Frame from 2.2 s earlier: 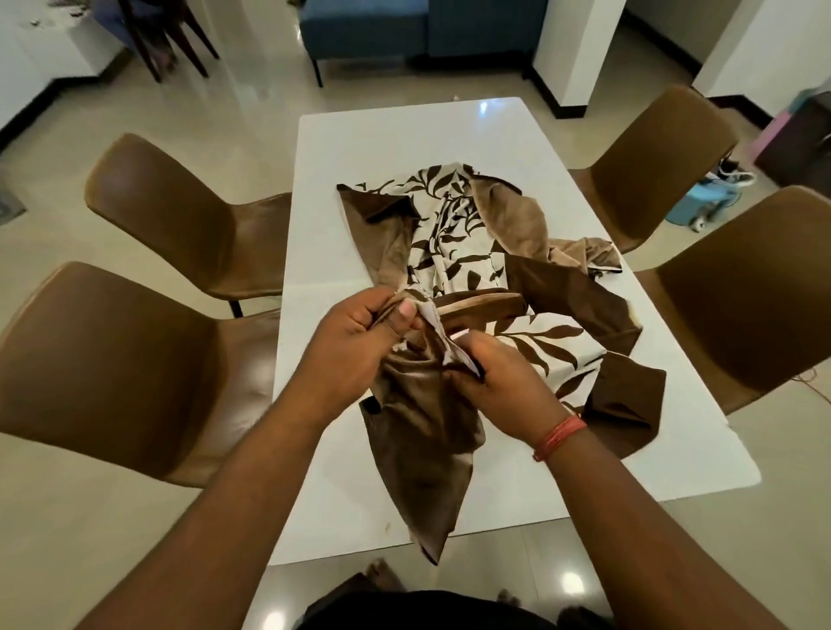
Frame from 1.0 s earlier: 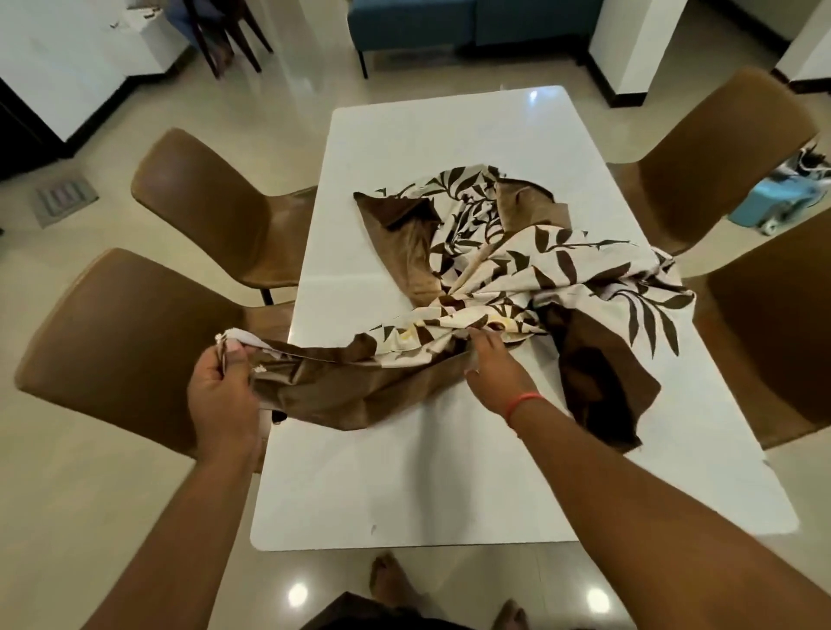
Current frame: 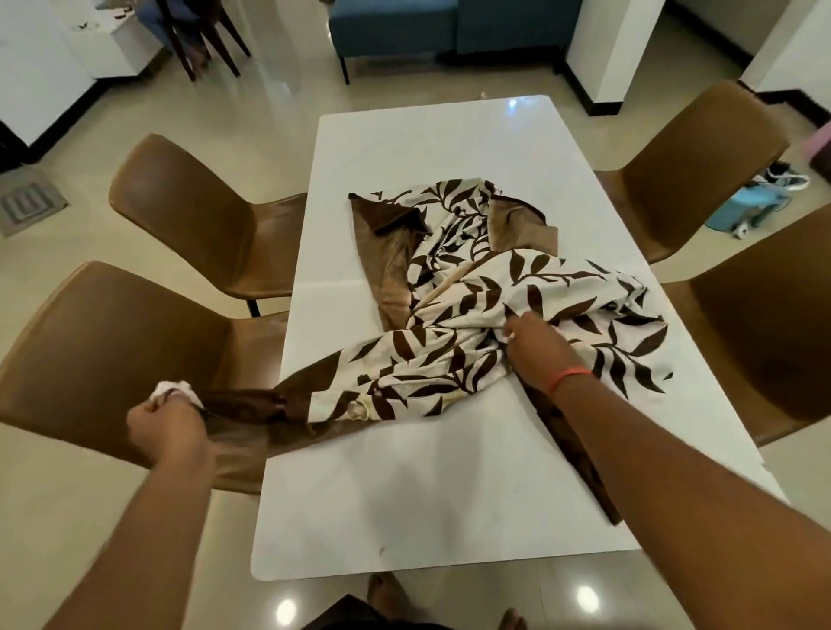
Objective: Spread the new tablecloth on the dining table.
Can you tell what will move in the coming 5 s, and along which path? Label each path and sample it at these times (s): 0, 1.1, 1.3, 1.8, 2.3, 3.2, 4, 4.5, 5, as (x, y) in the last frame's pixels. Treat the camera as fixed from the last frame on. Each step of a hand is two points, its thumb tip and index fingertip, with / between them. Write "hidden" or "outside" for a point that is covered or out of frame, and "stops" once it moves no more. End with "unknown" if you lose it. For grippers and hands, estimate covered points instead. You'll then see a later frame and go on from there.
brown and white leaf-patterned tablecloth: (461, 301) (464, 312) (469, 313) (483, 310) (527, 367) (532, 394) (480, 345) (487, 243) (476, 270)
left hand: (185, 397)/(184, 392) (416, 428)/(421, 402) (409, 411)/(421, 404) (420, 350)/(428, 357) (532, 361)/(515, 298) (486, 522)/(469, 513) (438, 310)/(413, 279) (386, 188)/(355, 160) (346, 308)/(345, 306)
right hand: (516, 338)/(507, 335) (489, 436)/(489, 412) (525, 407)/(534, 379) (484, 376)/(475, 357) (514, 310)/(499, 305) (757, 476)/(725, 487) (532, 298)/(559, 270) (530, 168)/(550, 137) (611, 300)/(608, 298)

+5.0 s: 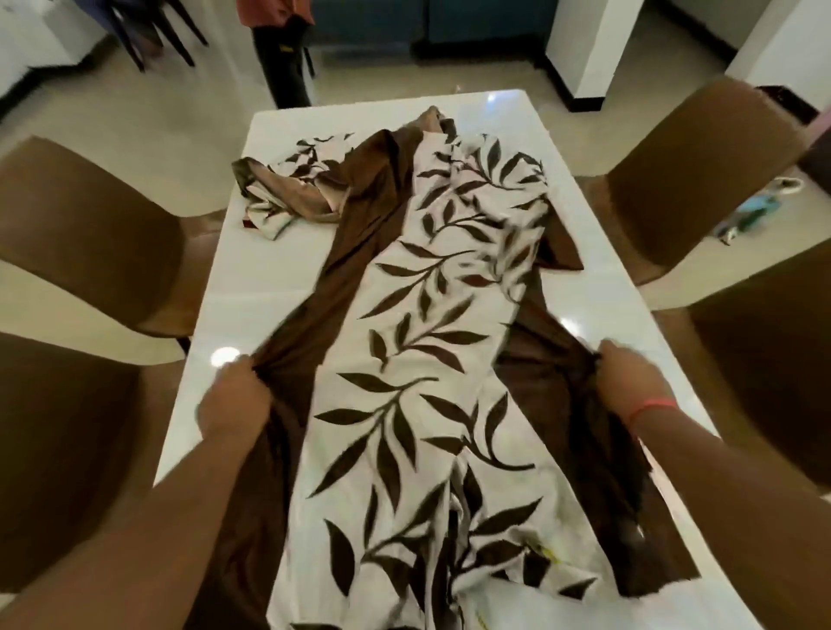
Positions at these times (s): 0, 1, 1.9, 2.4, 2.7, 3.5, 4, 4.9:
brown and white leaf-patterned tablecloth: (428, 325) (439, 428) (506, 516) (487, 492) (467, 457) (301, 412) (305, 414) (452, 274)
left hand: (252, 381)/(253, 376) outside outside outside outside outside outside/(129, 606) outside
right hand: (605, 363)/(601, 358) (729, 615)/(723, 565) outside outside outside (140, 626)/(150, 564) (213, 605)/(217, 530) outside

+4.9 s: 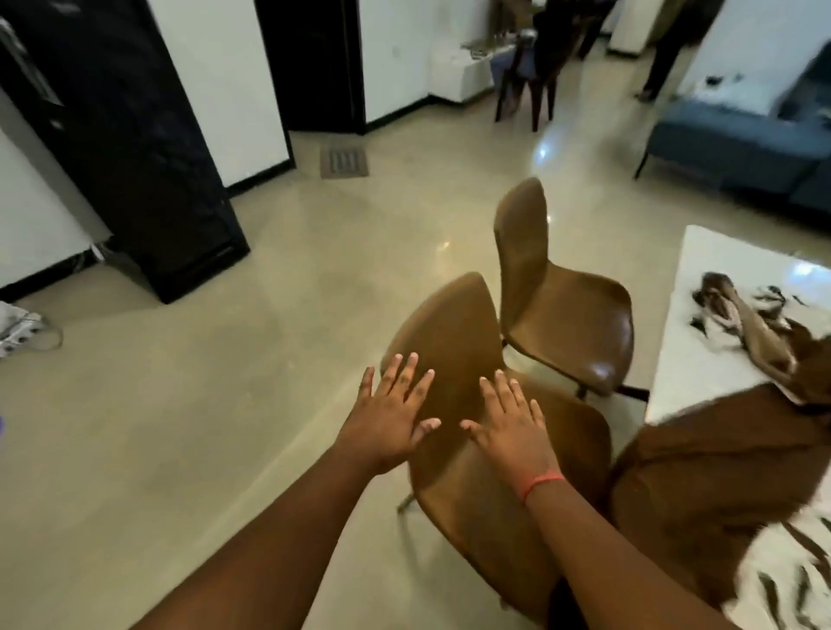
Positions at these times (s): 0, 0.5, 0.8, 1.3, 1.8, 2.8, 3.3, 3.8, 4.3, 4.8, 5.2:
brown and white leaf-patterned tablecloth: (760, 455) (760, 455) (760, 455) (760, 455) (760, 455) (760, 455) (799, 556) (762, 528) (810, 484) outside outside
left hand: (437, 416)/(429, 368) (300, 233)/(300, 203) (317, 177)/(317, 160) (420, 125)/(429, 120) (553, 121)/(567, 117) (756, 204)/(787, 217) outside outside outside outside outside
right hand: (468, 417)/(486, 377) (313, 224)/(343, 209) (333, 178)/(358, 169) (426, 126)/(449, 126) (573, 128)/(599, 136) (741, 228)/(747, 252) (797, 278)/(787, 282) (806, 279)/(798, 286) outside outside outside

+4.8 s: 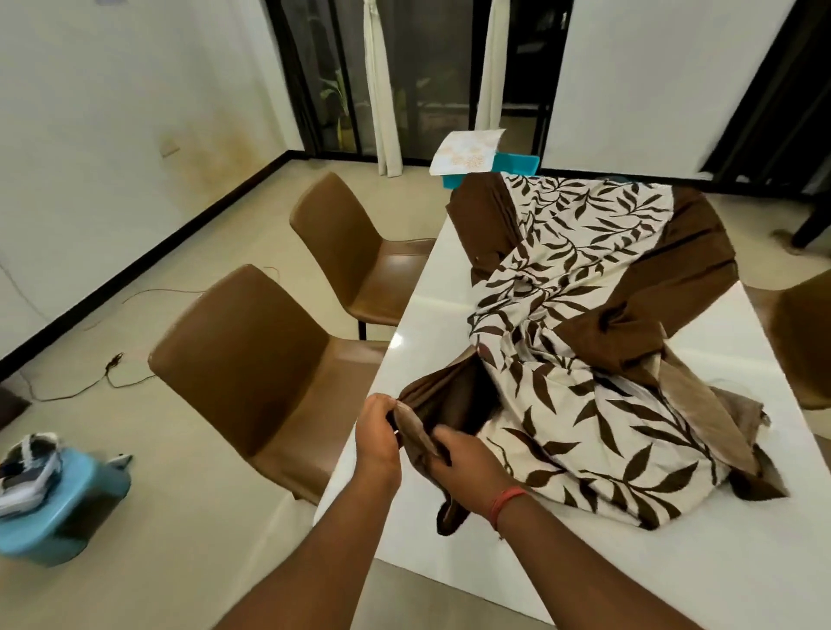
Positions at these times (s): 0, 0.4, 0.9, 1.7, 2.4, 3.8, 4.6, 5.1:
brown and white leaf-patterned tablecloth: (565, 305) (467, 316) (445, 356) (342, 329) (369, 341) (516, 332) (616, 358) (708, 389)
left hand: (391, 405)/(400, 413) (314, 436)/(323, 450) (308, 445)/(317, 454) (183, 479)/(185, 492) (230, 502)/(238, 501) (586, 505)/(591, 479) outside outside
right hand: (421, 451)/(436, 460) (279, 514)/(288, 513) (261, 573)/(282, 543) (169, 575)/(180, 566) outside/(204, 629) (687, 606)/(677, 606) outside outside

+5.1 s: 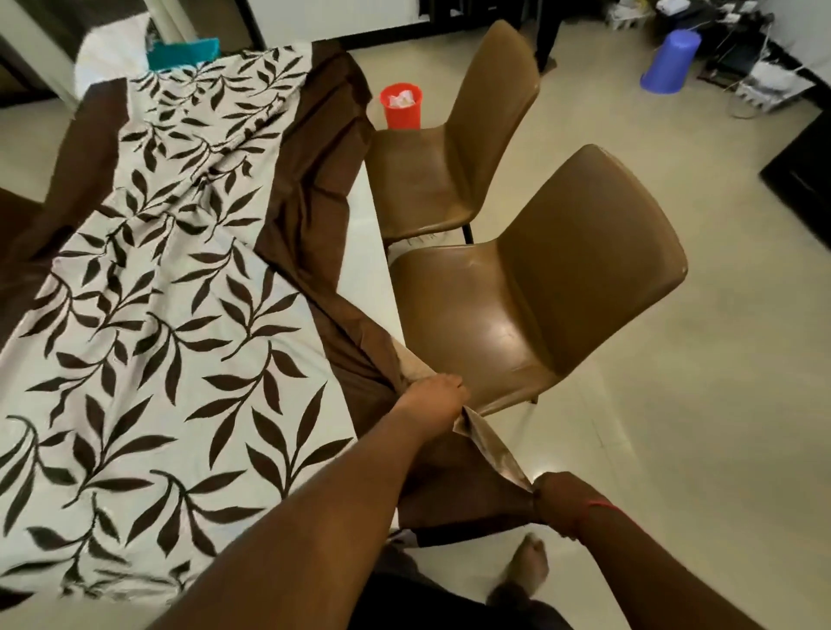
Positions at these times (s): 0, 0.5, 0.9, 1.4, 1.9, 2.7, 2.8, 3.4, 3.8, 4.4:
brown and white leaf-patterned tablecloth: (195, 266) (222, 287) (213, 253) (184, 237) (310, 146) stops
left hand: (447, 404)/(457, 397) (467, 421)/(464, 401) (402, 413)/(382, 385) (368, 382)/(352, 347) (419, 338)/(403, 306) outside outside (764, 46)/(734, 30) outside outside
right hand: (537, 505)/(542, 508) (550, 471)/(553, 464) (466, 419)/(459, 398) (398, 384)/(398, 382) (441, 332)/(454, 304) outside outside (817, 37)/(808, 41) outside outside

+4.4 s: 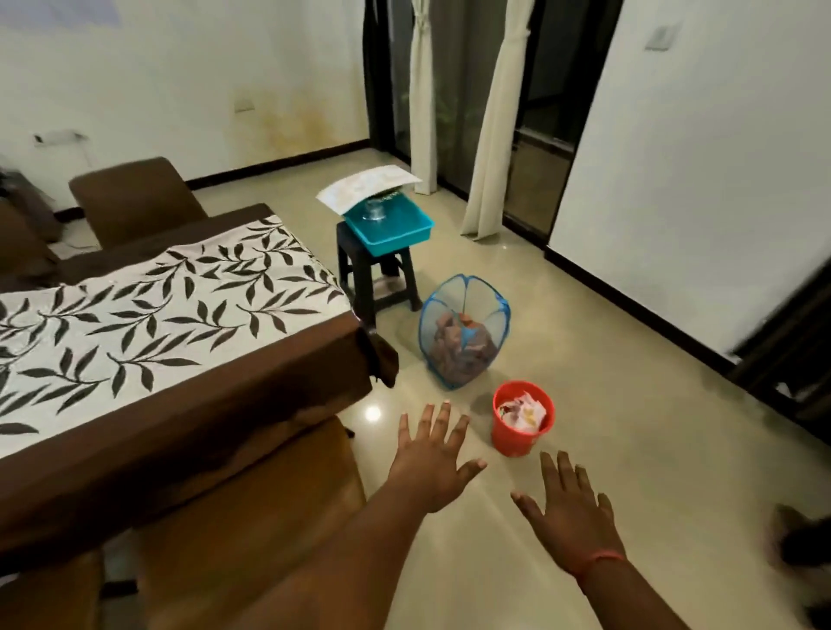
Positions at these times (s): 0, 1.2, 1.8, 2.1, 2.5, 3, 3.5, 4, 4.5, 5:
brown and white leaf-patterned tablecloth: (149, 331) (149, 331) (131, 300) (132, 290) (128, 280) (121, 282) (125, 287) (141, 286) (141, 298) (136, 292)
left hand: (482, 455)/(465, 409) (261, 244)/(231, 254) (256, 260)/(232, 271) (260, 247)/(236, 262) (264, 240)/(238, 251) (259, 243)/(234, 251) (289, 264)/(270, 279) (292, 256)/(276, 273) (298, 256)/(287, 281) (296, 258)/(276, 275)
right hand: (518, 487)/(547, 451) (272, 224)/(266, 218) (226, 220)/(211, 221) (239, 214)/(225, 213) (235, 208)/(222, 207) (236, 214)/(222, 215) (246, 237)/(222, 239) (247, 234)/(221, 234) (253, 231)/(226, 230) (251, 230)/(225, 228)

